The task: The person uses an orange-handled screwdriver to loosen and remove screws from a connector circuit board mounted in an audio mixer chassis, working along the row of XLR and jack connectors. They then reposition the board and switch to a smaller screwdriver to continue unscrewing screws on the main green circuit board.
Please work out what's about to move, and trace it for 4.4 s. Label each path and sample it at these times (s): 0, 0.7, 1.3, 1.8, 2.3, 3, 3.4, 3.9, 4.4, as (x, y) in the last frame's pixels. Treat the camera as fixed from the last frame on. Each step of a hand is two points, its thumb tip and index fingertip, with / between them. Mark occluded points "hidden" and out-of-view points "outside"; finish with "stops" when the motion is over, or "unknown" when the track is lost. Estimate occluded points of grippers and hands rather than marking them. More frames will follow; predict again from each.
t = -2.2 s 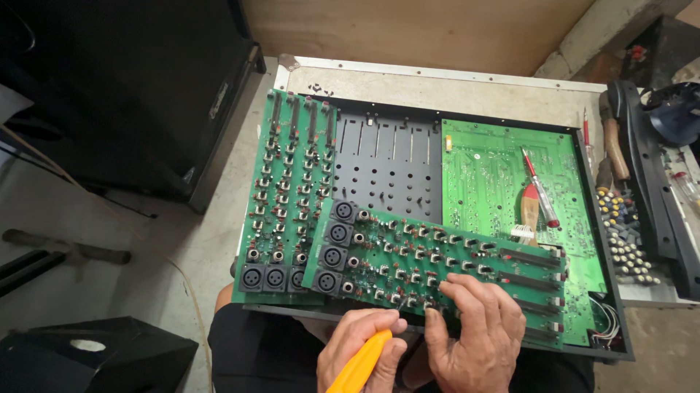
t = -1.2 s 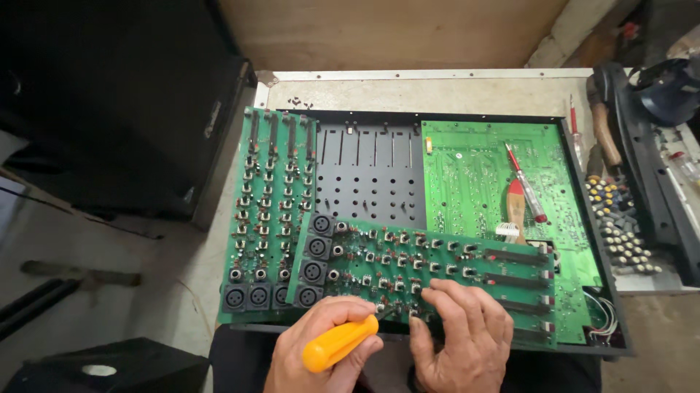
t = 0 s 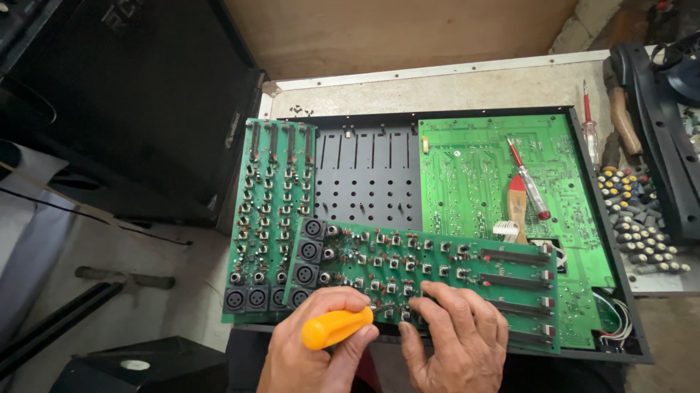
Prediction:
orange-handled screwdriver: (336, 327) (340, 309) (338, 293) (327, 336) (375, 372) (408, 367) (401, 365) (386, 368) (384, 363)
left hand: (371, 329)/(357, 306) (371, 319)/(357, 298) (368, 310)/(358, 291) (374, 326)/(348, 312) (402, 355)/(373, 347) (424, 346)/(398, 341) (420, 342)/(394, 336) (414, 348)/(388, 340) (409, 335)/(383, 328)

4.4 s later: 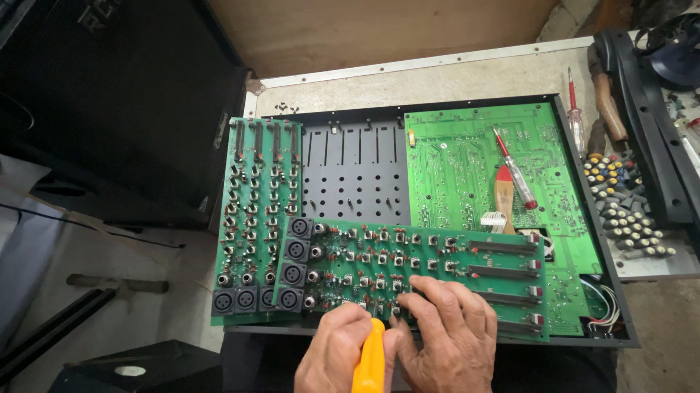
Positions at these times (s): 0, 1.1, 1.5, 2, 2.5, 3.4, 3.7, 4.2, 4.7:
orange-handled screwdriver: (371, 358) (383, 367) (376, 362) (348, 378) (323, 392) (341, 373) outside (265, 386) (277, 355)
left hand: (396, 328)/(369, 323) (405, 341)/(374, 337) (401, 337)/(375, 332) (367, 353)/(335, 347) (314, 385)/(295, 378) (326, 369)/(311, 370) outside/(266, 385) (306, 364)/(275, 345) (304, 353)/(288, 325)
right hand: (398, 320)/(405, 297) (394, 319)/(401, 300) (396, 319)/(402, 298) (371, 326)/(373, 307) (387, 318)/(380, 297) (384, 312)/(381, 296) (359, 341)/(359, 314) (361, 347)/(373, 321) (362, 339)/(374, 312)

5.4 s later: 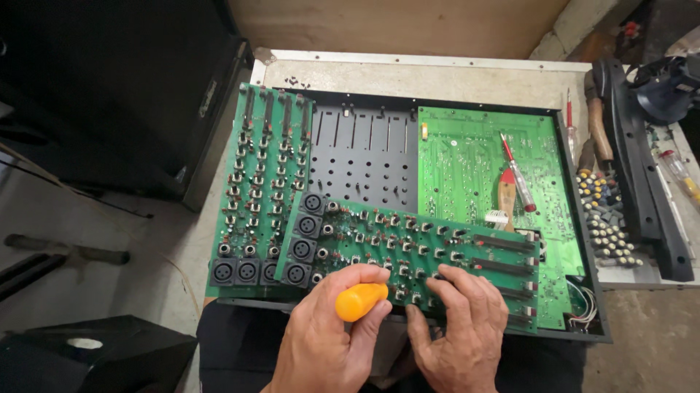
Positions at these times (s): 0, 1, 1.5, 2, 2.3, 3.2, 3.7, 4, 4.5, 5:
orange-handled screwdriver: (360, 300) (387, 290) (393, 285) (389, 284) (336, 307) (365, 317) (418, 336) (421, 353) (327, 357) (292, 355)
left hand: (383, 305)/(373, 274) (391, 305)/(383, 278) (393, 304)/(379, 282) (390, 305)/(379, 281) (366, 308)/(350, 288) (402, 314)/(376, 289) (429, 344)/(413, 333) (420, 353)/(420, 348) (356, 342)/(323, 326) (315, 339)/(282, 318)

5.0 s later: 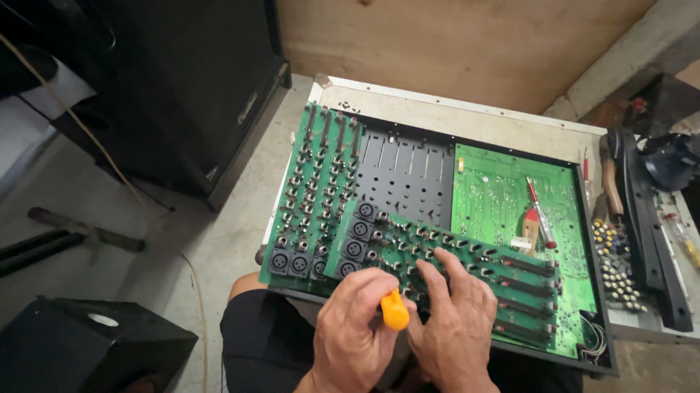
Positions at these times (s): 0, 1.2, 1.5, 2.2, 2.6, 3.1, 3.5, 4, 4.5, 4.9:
orange-handled screwdriver: (394, 310) (379, 255) (371, 315) (364, 317) (370, 295) (365, 288) (329, 249) (371, 222) (375, 228) (368, 221)
left hand: (408, 303)/(391, 279) (405, 278)/(387, 263) (406, 327)/(385, 302) (397, 317)/(376, 289) (394, 301)/(378, 279) (388, 300)/(372, 276) (363, 256)/(350, 239) (398, 238)/(384, 221) (400, 242)/(388, 225) (393, 238)/(383, 221)
right hand: (407, 302)/(423, 262) (407, 269)/(434, 229) (405, 271)/(431, 234) (402, 283)/(424, 251) (402, 281)/(422, 253) (402, 280)/(424, 252) (408, 271)/(431, 244) stops

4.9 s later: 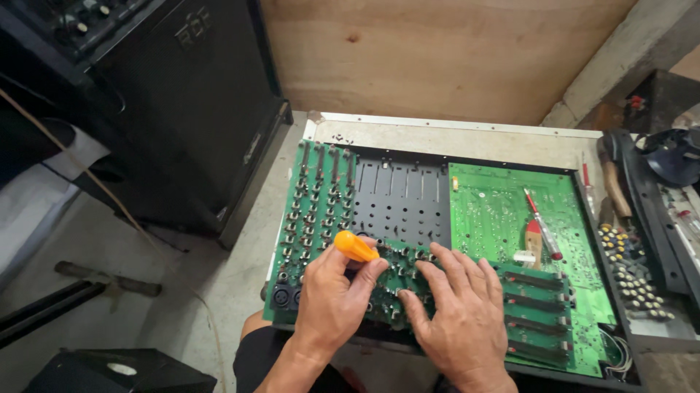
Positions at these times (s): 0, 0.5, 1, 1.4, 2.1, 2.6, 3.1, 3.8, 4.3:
orange-handled screwdriver: (355, 247) (355, 245) (366, 248) (378, 251) (363, 240) (363, 235) (379, 235) (389, 235) (376, 231)
left hand: (381, 262)/(370, 245) (376, 262)/(367, 240) (380, 265)/(381, 245) (386, 268)/(392, 251) (390, 255)/(381, 251) (388, 253)/(378, 233) (400, 254)/(383, 244) (405, 250)/(386, 244) (396, 247)/(376, 244)

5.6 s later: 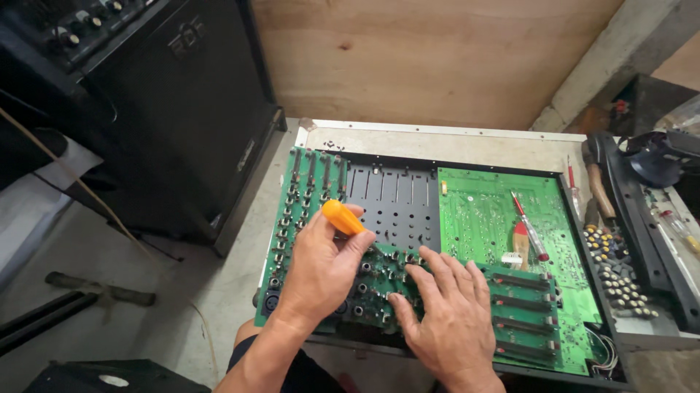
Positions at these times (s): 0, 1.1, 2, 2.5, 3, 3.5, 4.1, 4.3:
orange-handled screwdriver: (343, 219) (360, 216) (369, 207) (344, 209) (357, 210) (360, 208) (344, 212) (335, 212)
left hand: (368, 235)/(358, 214) (383, 223)/(369, 209) (389, 209)/(377, 201) (369, 210)/(360, 203) (380, 210)/(368, 203) (383, 211)/(371, 204) (368, 218)/(357, 215) (359, 219)/(349, 216)
right hand: (393, 296)/(412, 266) (408, 274)/(425, 243) (405, 259)/(421, 233) (405, 260)/(421, 235) (406, 260)/(422, 234) (405, 263)/(422, 235) (395, 271)/(411, 242) (392, 272)/(409, 244)

